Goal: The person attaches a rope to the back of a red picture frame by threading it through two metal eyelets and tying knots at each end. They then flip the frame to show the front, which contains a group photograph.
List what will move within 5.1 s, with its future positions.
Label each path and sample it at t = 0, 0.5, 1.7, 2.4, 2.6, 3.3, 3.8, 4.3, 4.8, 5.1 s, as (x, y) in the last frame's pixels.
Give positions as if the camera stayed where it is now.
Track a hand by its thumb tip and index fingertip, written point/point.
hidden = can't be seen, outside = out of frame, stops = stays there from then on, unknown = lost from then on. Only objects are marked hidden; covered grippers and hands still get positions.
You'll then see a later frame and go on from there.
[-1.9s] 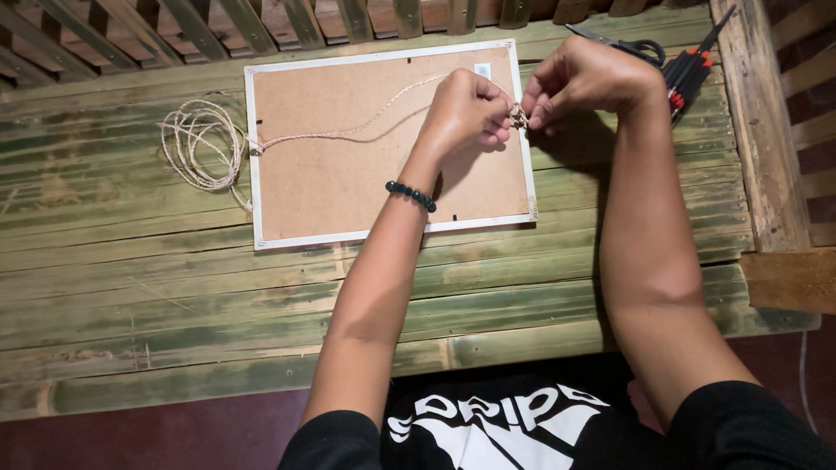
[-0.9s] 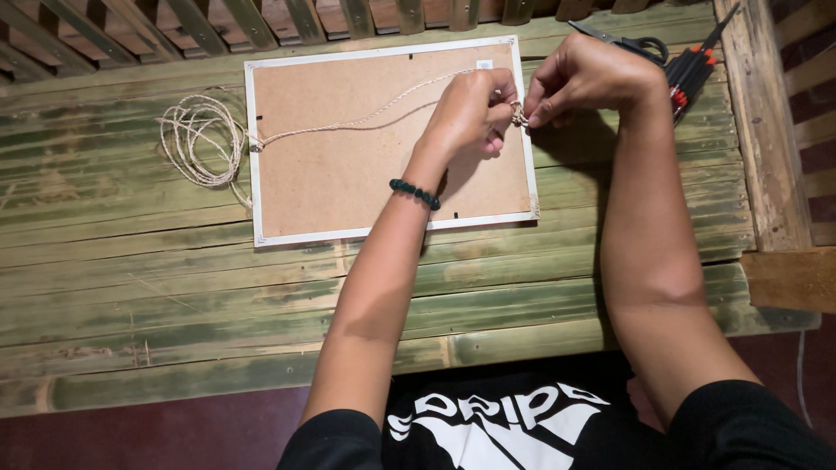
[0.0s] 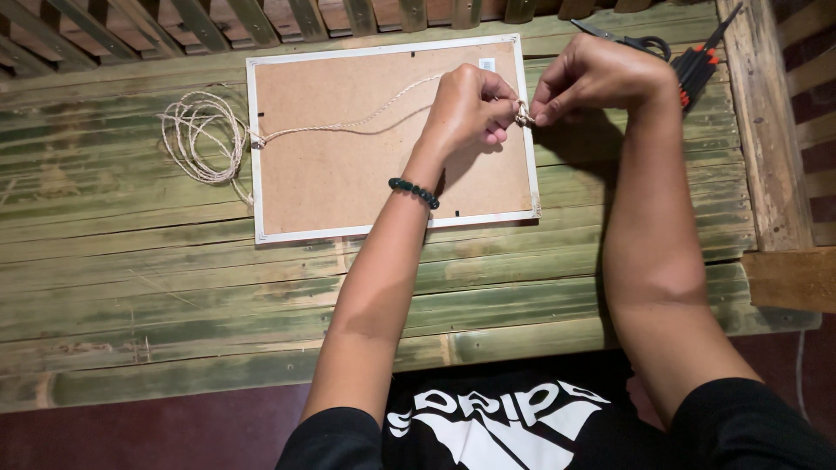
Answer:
short length of twine rope: (392, 99) (396, 92) (398, 96) (395, 84) (395, 86) (399, 88) (396, 85) (409, 114) (401, 83) (393, 72)
left hand: (513, 104)/(516, 106) (510, 86)/(506, 95) (522, 90)/(511, 104) (514, 94)/(505, 102) (505, 89)/(501, 90) (512, 94)/(510, 99) (511, 80)/(511, 83) (521, 90)/(521, 98) (487, 44)/(509, 76) (471, 38)/(498, 65)
right hand: (545, 121)/(537, 116) (543, 121)/(538, 118) (561, 113)/(551, 102) (534, 123)/(544, 124) (535, 126)/(540, 123) (548, 129)/(549, 128) (550, 116)/(538, 111) (548, 112)/(549, 105) (543, 36)/(549, 68) (551, 2)/(556, 51)

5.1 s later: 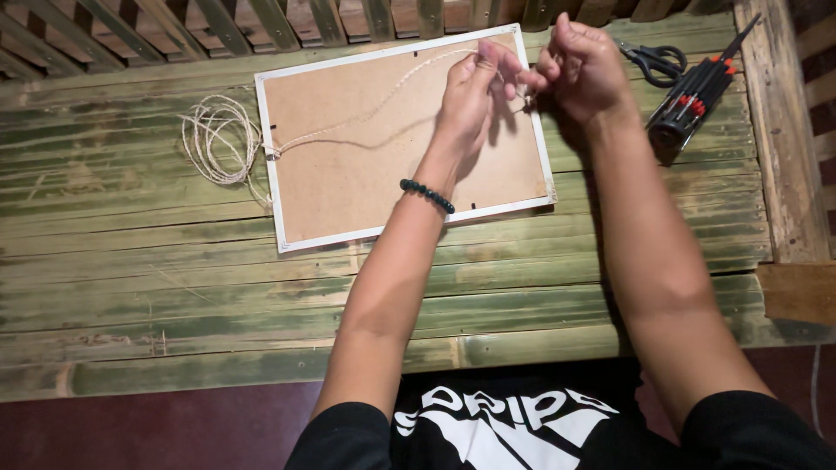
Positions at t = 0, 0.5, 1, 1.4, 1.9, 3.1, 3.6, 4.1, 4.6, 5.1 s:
short length of twine rope: (408, 76) (414, 79) (410, 76) (419, 89) (414, 80) (415, 83) (420, 43) (401, 49) (402, 58) (409, 61)
left hand: (486, 43)/(512, 70) (488, 42)/(504, 78) (489, 43)/(502, 77) (490, 56)/(510, 55) (492, 44)/(509, 77) (498, 47)/(507, 80) (455, 32)/(453, 45) (406, 46)/(406, 54) (391, 78)/(375, 45) (411, 91)/(404, 52)
right hand: (567, 8)/(571, 57) (577, 10)/(573, 47) (563, 11)/(569, 48) (557, 45)/(554, 38) (543, 24)/(540, 52) (543, 27)/(541, 53) (624, 1)/(578, 34) (526, 49)/(521, 36) (509, 76)/(506, 40) (527, 63)/(526, 45)

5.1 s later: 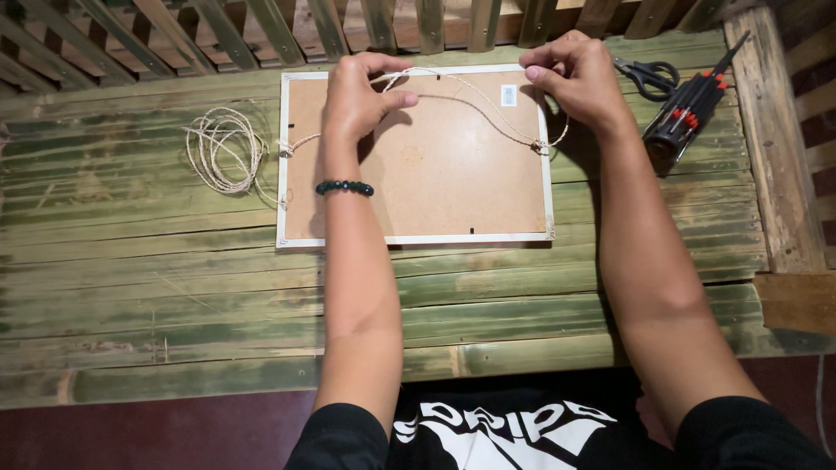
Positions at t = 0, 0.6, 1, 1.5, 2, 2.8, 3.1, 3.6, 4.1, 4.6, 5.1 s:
white-edged picture frame: (414, 155) (414, 154) (414, 156) (411, 156) (413, 155) (415, 154) (414, 154) (413, 153) (434, 93) (443, 71) (457, 65)
short length of twine rope: (415, 70) (425, 85) (422, 96) (415, 78) (416, 70) (417, 71) (416, 72) (429, 80) (429, 80) (443, 18) (474, 31)
left hand: (416, 99)/(411, 62) (412, 81)/(409, 78) (403, 101)/(409, 86) (413, 73)/(406, 64) (410, 60)/(407, 54) (408, 58)/(406, 59) (403, 57)/(405, 57) (290, 86)/(275, 81) (267, 42)/(255, 19) (333, 75)/outside (398, 51)/outside
right hand: (529, 74)/(529, 56) (528, 74)/(528, 55) (527, 77)/(527, 59) (523, 82)/(530, 59) (533, 73)/(532, 58) (530, 97)/(546, 84) (531, 95)/(544, 73) (539, 89)/(547, 91) (592, 11)/(590, 18) (563, 48)/outside (598, 14)/outside

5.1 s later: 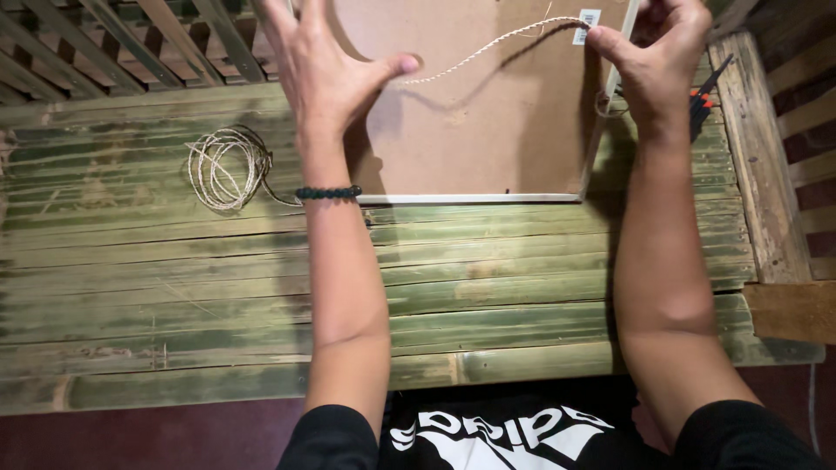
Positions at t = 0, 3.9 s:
white-edged picture frame: (464, 81) (462, 125)
short length of twine rope: (483, 50) (474, 100)
left hand: (408, 66)/outside (348, 53)/(327, 10)
right hand: (597, 37)/(626, 18) (593, 57)/(595, 35)

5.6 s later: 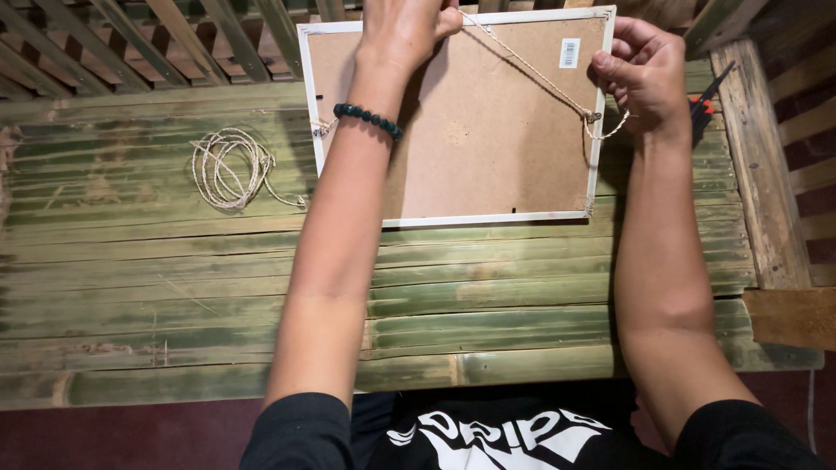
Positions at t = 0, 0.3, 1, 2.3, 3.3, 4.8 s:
white-edged picture frame: (455, 120) (447, 120) (429, 153) stops
short length of twine rope: hidden (460, 23) (431, 68) (420, 103) stops
right hand: (593, 54)/(597, 29) (584, 62)/(588, 33) (545, 92)/(546, 77) (575, 150)/(571, 147) (549, 137)/(551, 135) (565, 131)/(559, 123)

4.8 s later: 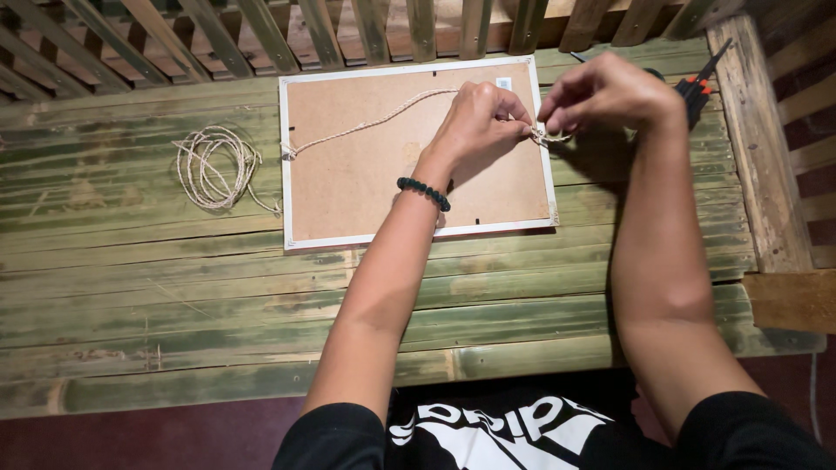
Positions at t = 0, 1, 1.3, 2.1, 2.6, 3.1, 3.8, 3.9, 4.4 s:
short length of twine rope: (411, 102) (411, 101) (411, 100) (409, 82) stops
black scissors: (649, 74) (649, 74) (619, 79) (633, 51) (609, 88) (635, 81) stops
left hand: (525, 126)/(524, 121) (524, 131)/(521, 127) (523, 131)/(520, 124) (537, 138)/(537, 120) (526, 127)/(523, 122) (525, 124)/(517, 118) stops
right hand: (554, 125)/(548, 118) (683, 48)/(685, 38) (648, 84)/(645, 61) (651, 73)/(635, 39) (620, 71)/(621, 56) (537, 132)/(539, 125) (545, 126)/(546, 123) (559, 117)/(556, 109) (596, 139)/(577, 129)

